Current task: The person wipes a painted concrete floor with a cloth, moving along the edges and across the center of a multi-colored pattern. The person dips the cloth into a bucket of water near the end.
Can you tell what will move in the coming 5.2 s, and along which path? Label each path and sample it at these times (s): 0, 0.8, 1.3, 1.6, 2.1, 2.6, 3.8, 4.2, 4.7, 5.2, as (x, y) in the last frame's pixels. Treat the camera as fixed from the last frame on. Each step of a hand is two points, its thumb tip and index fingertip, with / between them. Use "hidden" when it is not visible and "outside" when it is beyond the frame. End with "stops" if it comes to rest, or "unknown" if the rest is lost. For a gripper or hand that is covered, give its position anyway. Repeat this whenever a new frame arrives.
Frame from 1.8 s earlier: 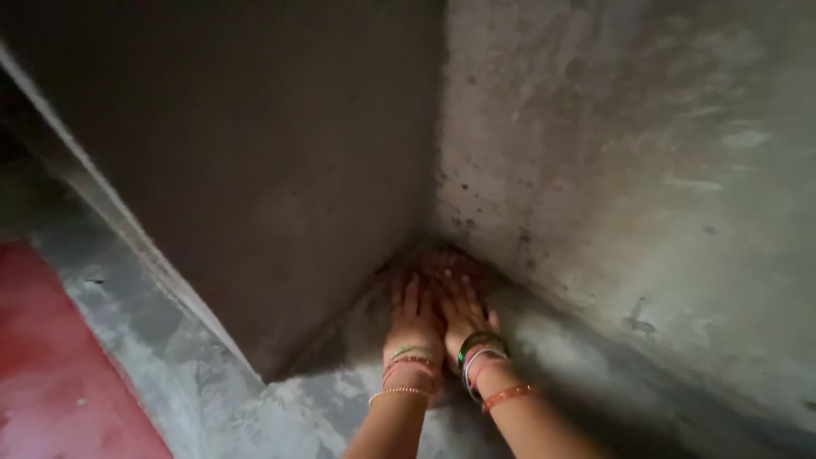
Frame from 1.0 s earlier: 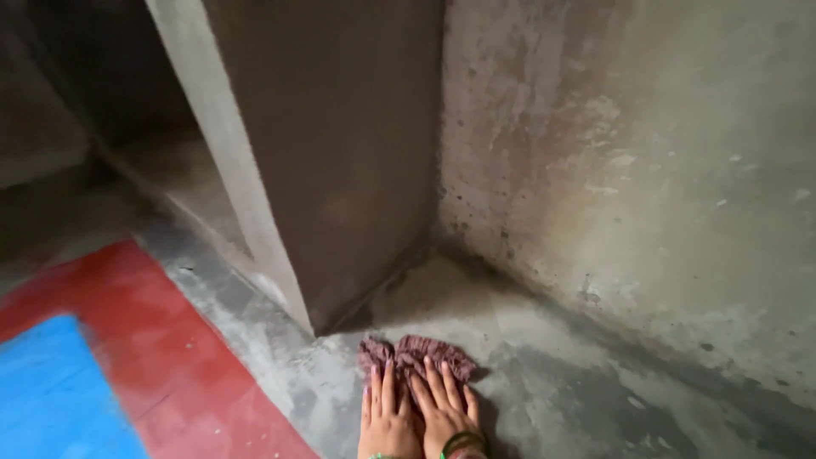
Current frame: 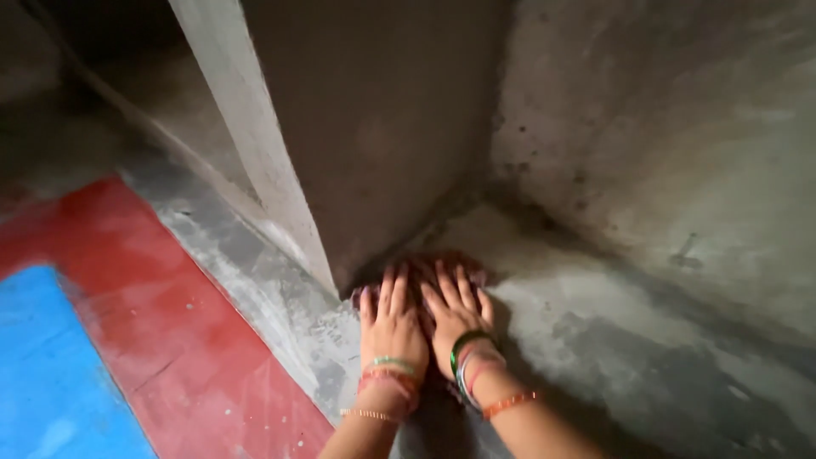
mauve cleaning cloth: (420, 296) (428, 311) (456, 384) (496, 433) (527, 393) (556, 318) (576, 315) (583, 374) (595, 439) (624, 369)
left hand: (419, 317)/(414, 284) (427, 342)/(418, 299) (454, 433)/(451, 391) outside/(491, 454) (532, 441)/(521, 396) (563, 345)/(550, 301) (585, 345)/(570, 302) (590, 419)/(574, 368) outside/(589, 434) (636, 407)/(623, 356)
right hand: (430, 316)/(426, 281) (434, 340)/(438, 295) (461, 439)/(471, 385) outside/(517, 440) (537, 435)/(548, 395) (570, 340)/(563, 305) (580, 340)/(591, 305) (586, 414)/(602, 368) outside/(623, 434) (631, 405)/(639, 361)

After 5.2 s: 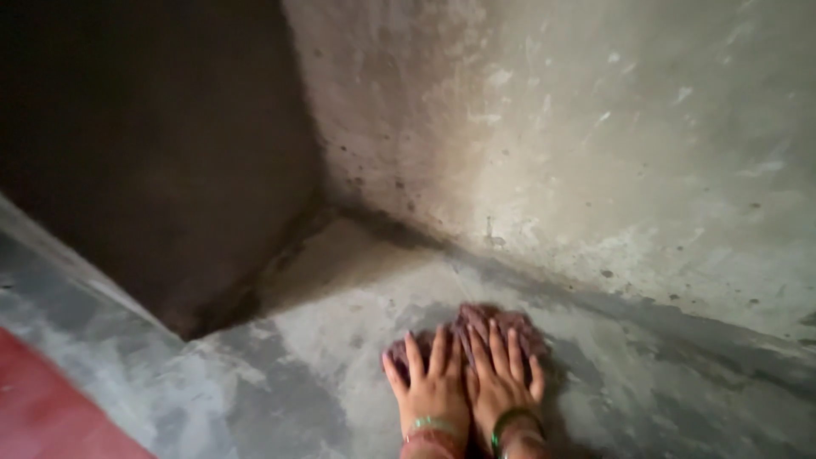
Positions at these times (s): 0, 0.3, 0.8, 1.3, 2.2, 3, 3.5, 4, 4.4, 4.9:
mauve cleaning cloth: (462, 344) (463, 315) (473, 310) (477, 357) outside (537, 370) (548, 341) (564, 379) outside outside
left hand: (465, 375)/(454, 333) (467, 335)/(452, 305) (478, 325)/(462, 292) (479, 391)/(461, 347) outside (546, 402)/(528, 350) (562, 365)/(535, 321) (581, 424)/(557, 375) outside outside
right hand: (475, 374)/(478, 334) (471, 335)/(470, 297) (478, 324)/(483, 290) (478, 388)/(495, 347) outside (558, 405)/(552, 356) (562, 366)/(563, 326) (577, 416)/(584, 373) outside outside

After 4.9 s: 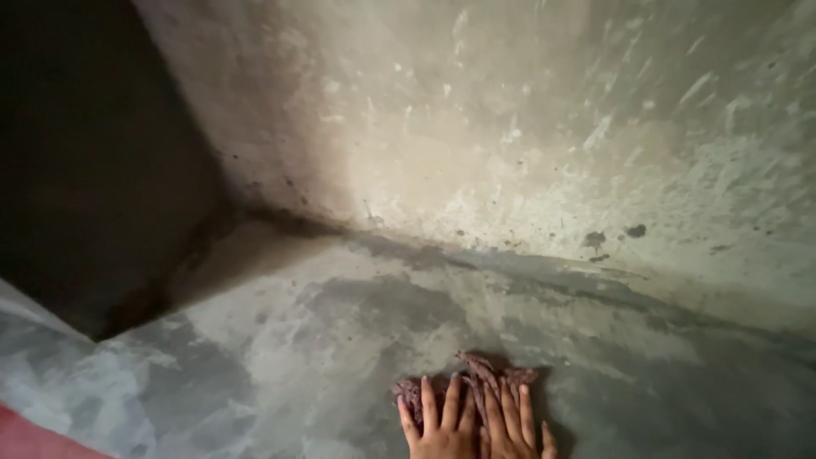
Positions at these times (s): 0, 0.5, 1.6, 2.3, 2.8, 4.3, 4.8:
mauve cleaning cloth: (474, 388) (478, 331) (487, 314) (508, 404) (524, 427) (556, 338) (540, 397)
left hand: (484, 428)/(468, 388) (490, 363)/(472, 323) (496, 339)/(479, 308) (516, 446)/(498, 400) outside/(536, 425) (562, 371)/(551, 333) (549, 440)/(537, 392)
right hand: (485, 421)/(493, 385) (493, 361)/(491, 320) (497, 334)/(502, 304) (514, 439)/(523, 398) outside/(533, 428) (559, 367)/(562, 335) (543, 430)/(550, 384)

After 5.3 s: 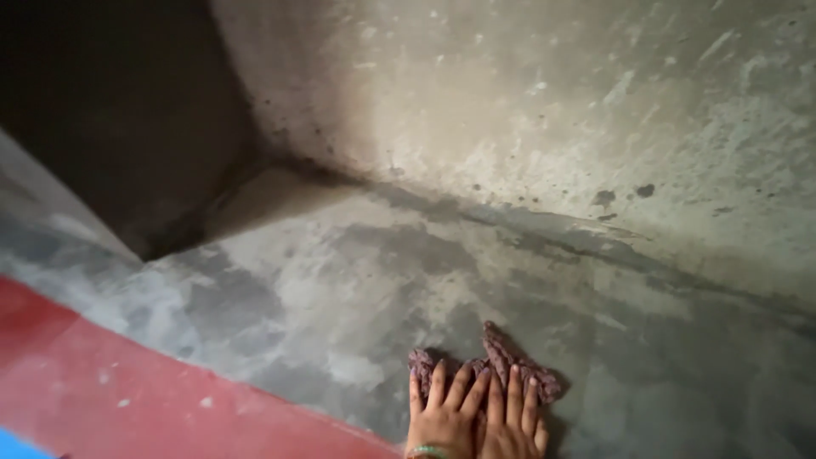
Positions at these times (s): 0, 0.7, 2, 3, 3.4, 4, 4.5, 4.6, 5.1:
mauve cleaning cloth: (490, 372) (393, 340) (330, 210) (308, 231) (258, 266) (197, 327) (131, 289) (120, 283) (103, 292)
left hand: (483, 416)/(483, 371) (383, 382)/(384, 340) (325, 226)/(326, 199) (305, 256)/(306, 228) (257, 302)/(250, 264) (186, 351)/(177, 333) (139, 322)/(119, 290) (129, 314)/(112, 282) (104, 300)/(91, 270)
right hand: (479, 409)/(498, 371) (385, 376)/(397, 334) (325, 222)/(337, 196) (305, 255)/(316, 226) (256, 301)/(263, 264) (202, 340)/(203, 331) (144, 325)/(132, 283) (133, 312)/(123, 273) (111, 300)/(104, 264)

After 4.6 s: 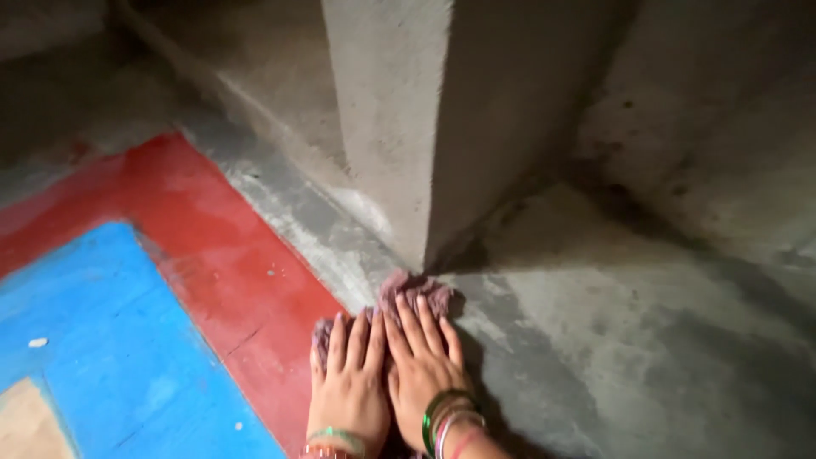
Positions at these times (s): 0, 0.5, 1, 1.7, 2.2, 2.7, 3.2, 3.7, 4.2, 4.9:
mauve cleaning cloth: (383, 319) (362, 326) (345, 398) outside (188, 449) (184, 372) (186, 400) outside outside (463, 411)
left hand: (387, 366)/(374, 315) (364, 338)/(352, 291) (347, 446)/(336, 385) outside outside/(167, 424) (176, 376)/(165, 329) (187, 435)/(178, 378) outside outside (455, 429)/(459, 367)
right hand: (394, 367)/(391, 307) (370, 340)/(368, 287) (358, 447)/(355, 381) outside outside/(191, 419) (191, 380)/(180, 329) (196, 447)/(193, 381) outside outside (474, 435)/(471, 370)

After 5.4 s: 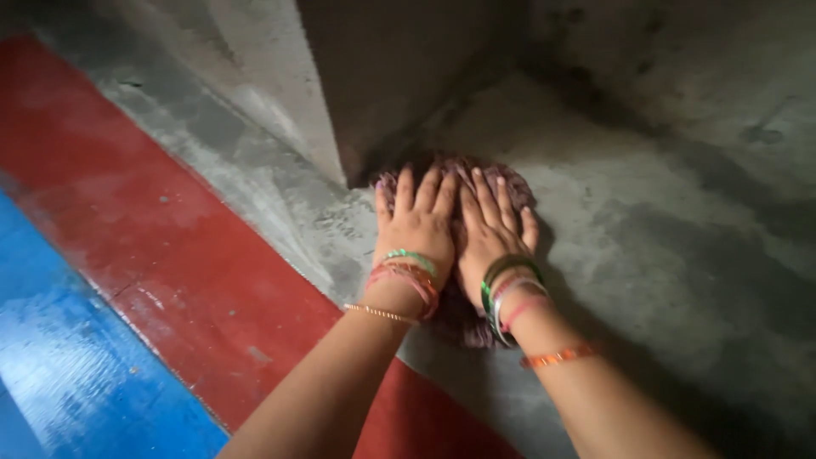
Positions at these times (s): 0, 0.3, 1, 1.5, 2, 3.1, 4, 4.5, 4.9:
mauve cleaning cloth: (456, 222) (471, 221) (507, 356) (547, 358) (575, 304) (574, 269) outside outside outside
left hand: (453, 220)/(450, 170) (472, 224)/(468, 174) (481, 410)/(505, 342) (515, 407)/(543, 344) (570, 318)/(579, 262) (566, 300)/(572, 244) outside outside outside
right hand: (460, 234)/(468, 178) (478, 245)/(485, 187) (492, 407)/(525, 366) (537, 414)/(566, 365) (584, 335)/(593, 269) (576, 318)/(589, 261) outside outside outside

